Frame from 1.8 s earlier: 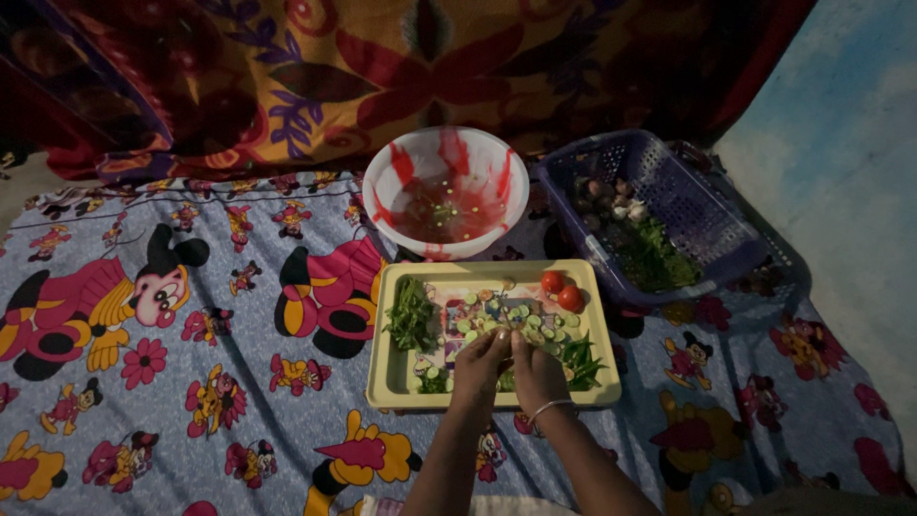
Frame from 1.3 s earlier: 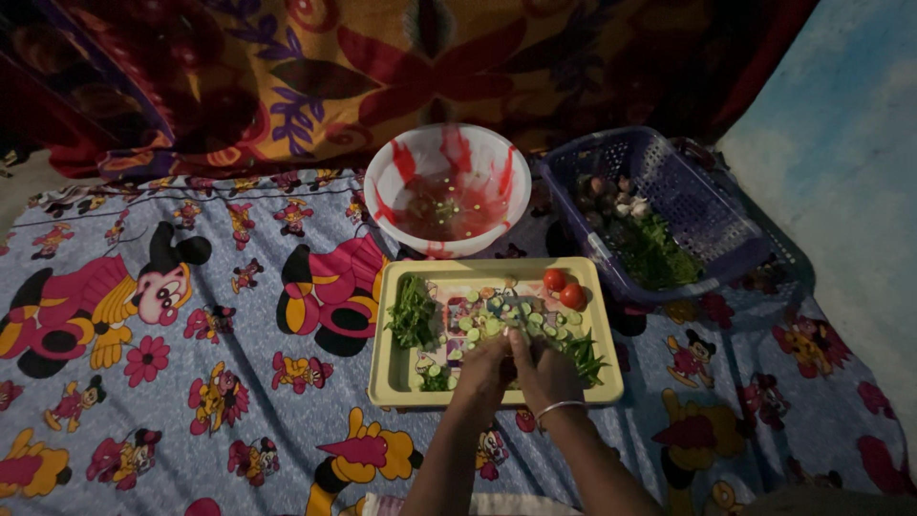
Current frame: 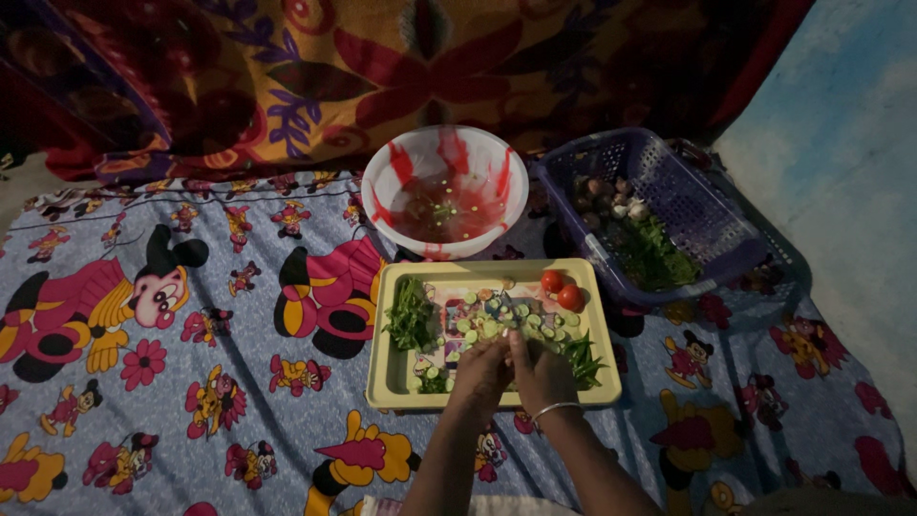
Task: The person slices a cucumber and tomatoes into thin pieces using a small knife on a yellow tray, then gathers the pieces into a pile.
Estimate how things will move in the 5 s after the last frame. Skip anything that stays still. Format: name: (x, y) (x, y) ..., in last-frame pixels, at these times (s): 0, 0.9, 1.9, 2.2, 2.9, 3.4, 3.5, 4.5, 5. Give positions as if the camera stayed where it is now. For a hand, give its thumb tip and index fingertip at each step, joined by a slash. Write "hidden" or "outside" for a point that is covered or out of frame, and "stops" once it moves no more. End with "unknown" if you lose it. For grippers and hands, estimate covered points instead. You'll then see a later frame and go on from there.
left hand: (507, 338)/(515, 348) (505, 337)/(511, 336) (508, 338)/(502, 319) (507, 339)/(503, 319) (507, 343)/(516, 333) (505, 340)/(514, 328) (506, 343)/(516, 337) (504, 344)/(519, 341) (506, 339)/(515, 327)
right hand: (513, 333)/(515, 354) (515, 335)/(514, 360) (518, 336)/(514, 334) (522, 325)/(512, 361) (512, 342)/(524, 360) (513, 338)/(520, 356) (509, 341)/(525, 353) (506, 346)/(527, 350) (512, 341)/(513, 369)

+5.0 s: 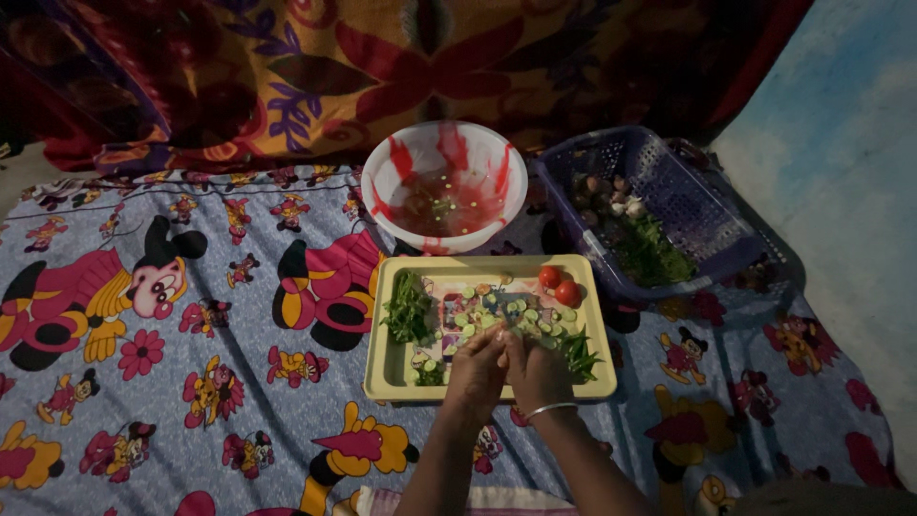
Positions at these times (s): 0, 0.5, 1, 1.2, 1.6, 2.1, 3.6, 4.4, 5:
small blue-handled knife: (504, 315) (504, 318) (506, 321) (504, 319) (503, 322) (508, 321) (503, 339) (509, 354) hidden
small cucumber: (496, 331) (495, 330) (497, 336) (495, 335) (495, 335) (492, 342) (498, 356) (504, 366) (502, 356)
left hand: (503, 334)/(512, 323) (496, 337)/(497, 322) (501, 343)/(509, 342) (501, 338)/(508, 333) (497, 335)/(499, 325) (500, 329)/(500, 343) (499, 345)/(503, 350) (510, 367)/(513, 372) (506, 352)/(510, 363)
right hand: (509, 336)/(510, 364) (507, 332)/(504, 351) (506, 339)/(511, 366) (506, 338)/(513, 365) (507, 334)/(509, 368) (501, 339)/(514, 355) (510, 369)/(522, 373) (516, 384)/(521, 393) (506, 372)/(519, 388)

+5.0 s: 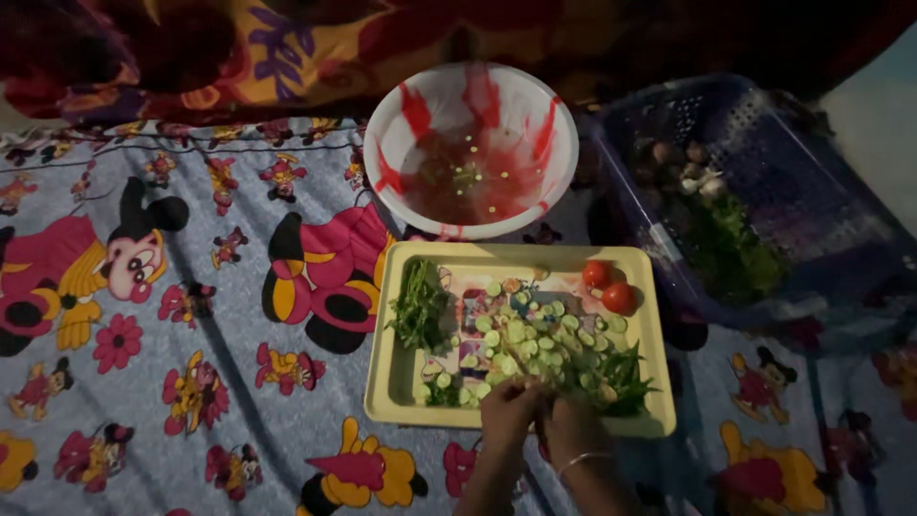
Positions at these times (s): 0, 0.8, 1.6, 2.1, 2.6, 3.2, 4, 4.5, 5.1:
small blue-handled knife: hidden hidden (617, 325) (618, 344) stops
pile of cucumber slices: (539, 344) (539, 344) (539, 344) (539, 344) (539, 344) (519, 361) (552, 363) (552, 363) (547, 358)
left hand: (539, 381)/(542, 393) (519, 377)/(517, 359) (452, 387)/(444, 369) (420, 388)/(417, 371) (426, 393)/(420, 369) (447, 371)/(446, 359) (426, 391)/(426, 393) (439, 384)/(438, 378) (443, 358)/(447, 351)
right hand: (536, 400)/(550, 415) (541, 376)/(549, 410) (630, 357)/(635, 335) (460, 379)/(450, 371) (454, 385)/(450, 378) (533, 359)/(527, 341) (457, 387)/(448, 378) (468, 366)/(466, 358) (468, 350)/(457, 340)

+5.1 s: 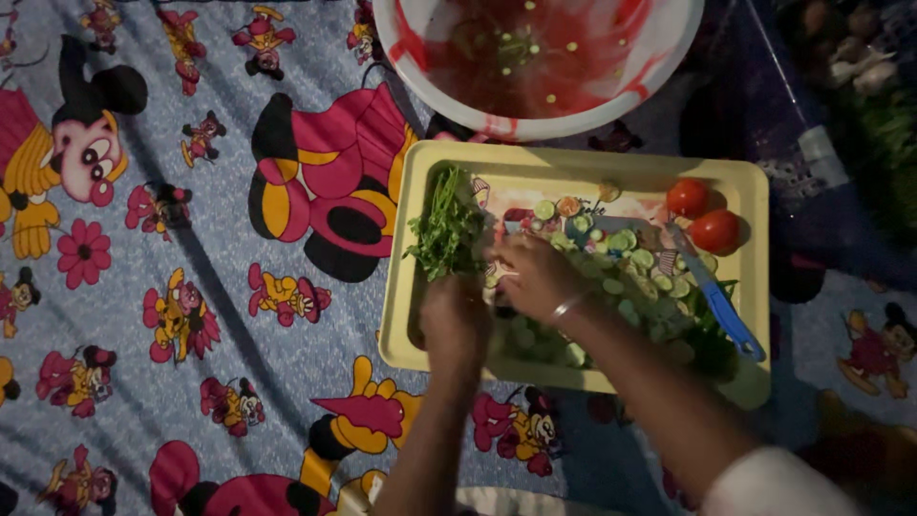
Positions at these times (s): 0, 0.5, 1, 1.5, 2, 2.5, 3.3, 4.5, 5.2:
pile of cucumber slices: (605, 294) (605, 291) (611, 309) (589, 316) (582, 314) (571, 314) (573, 307) (591, 311) (593, 309)
left hand: (472, 286)/(477, 277) (451, 278)/(444, 264) (575, 227)/(572, 192) (566, 282)/(558, 234) (564, 315)/(557, 265) (551, 333)/(559, 281) (540, 329)/(547, 302) (584, 276)/(570, 250) (554, 297)/(548, 284)
right hand: (504, 277)/(489, 262) (517, 288)/(498, 273) (592, 196)/(597, 179) (584, 272)/(579, 258) (589, 296)/(586, 268) (574, 298)/(583, 265) (591, 286)/(599, 282) (631, 304)/(630, 286) (708, 315)/(729, 300)

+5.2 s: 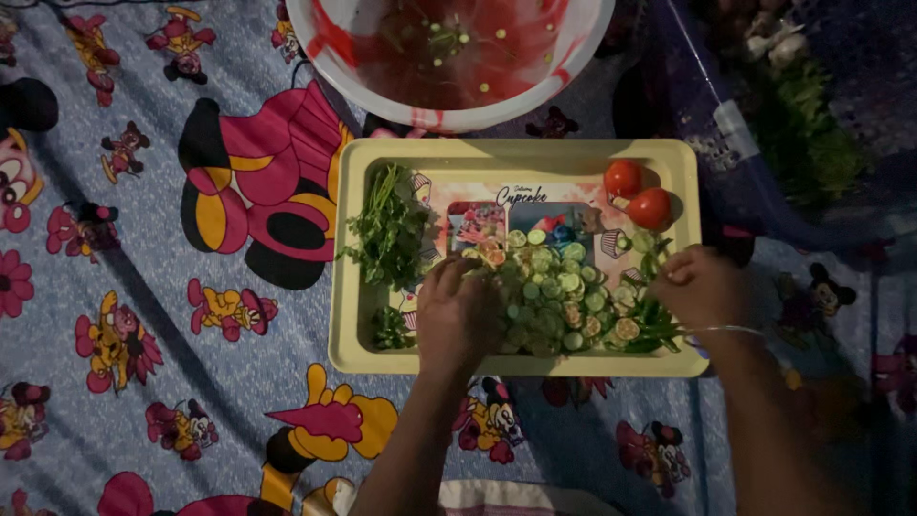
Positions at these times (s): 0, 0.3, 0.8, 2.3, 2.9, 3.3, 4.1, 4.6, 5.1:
small blue-handled knife: (662, 268) (672, 269) (692, 271) (690, 276) hidden hidden (664, 265) stops
pile of cucumber slices: (537, 297) (542, 293) (534, 293) (529, 298) (511, 292) (493, 291) (497, 291) (503, 287) (458, 293)
left hand: (497, 289)/(490, 277) (523, 295)/(522, 288) (508, 303)/(505, 292) (511, 305)/(511, 289) (485, 305)/(478, 284) (468, 299)/(464, 282) (490, 312)/(486, 268) (501, 272)/(497, 241) (356, 299)/(337, 295)
right hand: (651, 292)/(669, 276) (649, 296)/(652, 288) (605, 295)/(603, 287) (570, 283)/(567, 280) (634, 251)/(630, 220) (638, 243)/(639, 226) (552, 271)/(544, 257) (560, 258)/(542, 236) (681, 261)/(693, 253)

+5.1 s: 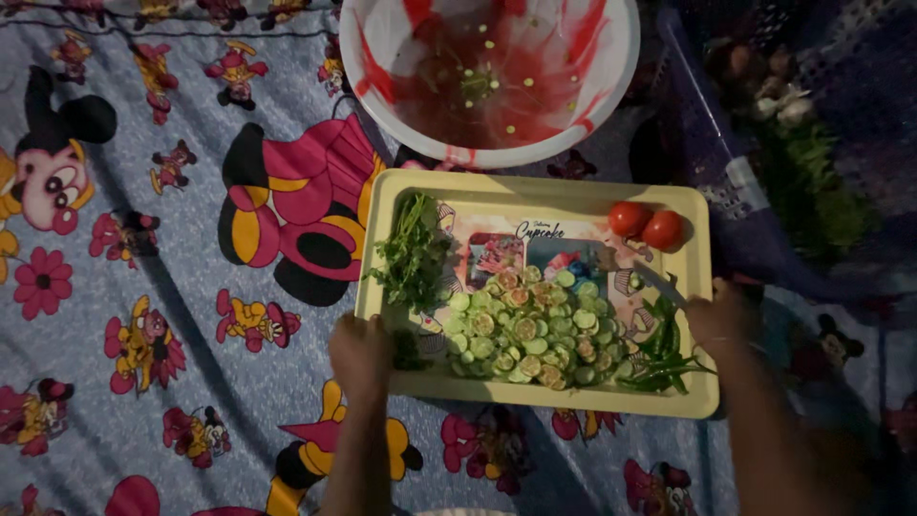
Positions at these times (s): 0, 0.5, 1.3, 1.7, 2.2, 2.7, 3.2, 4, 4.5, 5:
yellow plastic tray: (533, 290) (512, 290) (510, 321) (528, 373) (503, 358) (515, 314) (527, 275) (523, 285) stops
red tomato: (628, 219) (628, 219) (628, 219) (628, 219) (628, 219) (628, 219) (628, 219) (570, 331) (459, 336) (358, 320)
red tomato: (662, 229) (662, 229) (662, 229) (662, 229) (662, 229) hidden hidden hidden (380, 342) (367, 362)
left hand: (372, 317)/(352, 312) (324, 308)/(293, 302) (439, 383)/(455, 371) (400, 407)/(409, 398) (419, 280)/(405, 288) (518, 214)/(491, 206) (389, 240)/(374, 228) (414, 307)/(396, 303) (396, 289)/(397, 313) (403, 330)/(388, 307)
right hand: (694, 300)/(706, 293) (647, 349)/(689, 318) (615, 219)/(618, 222) (670, 363)/(665, 354) (603, 416)/(597, 406) (546, 393)/(537, 384) (493, 389)/(487, 383) (600, 334)/(626, 296) (485, 350)/(504, 312) (429, 302)/(429, 300)

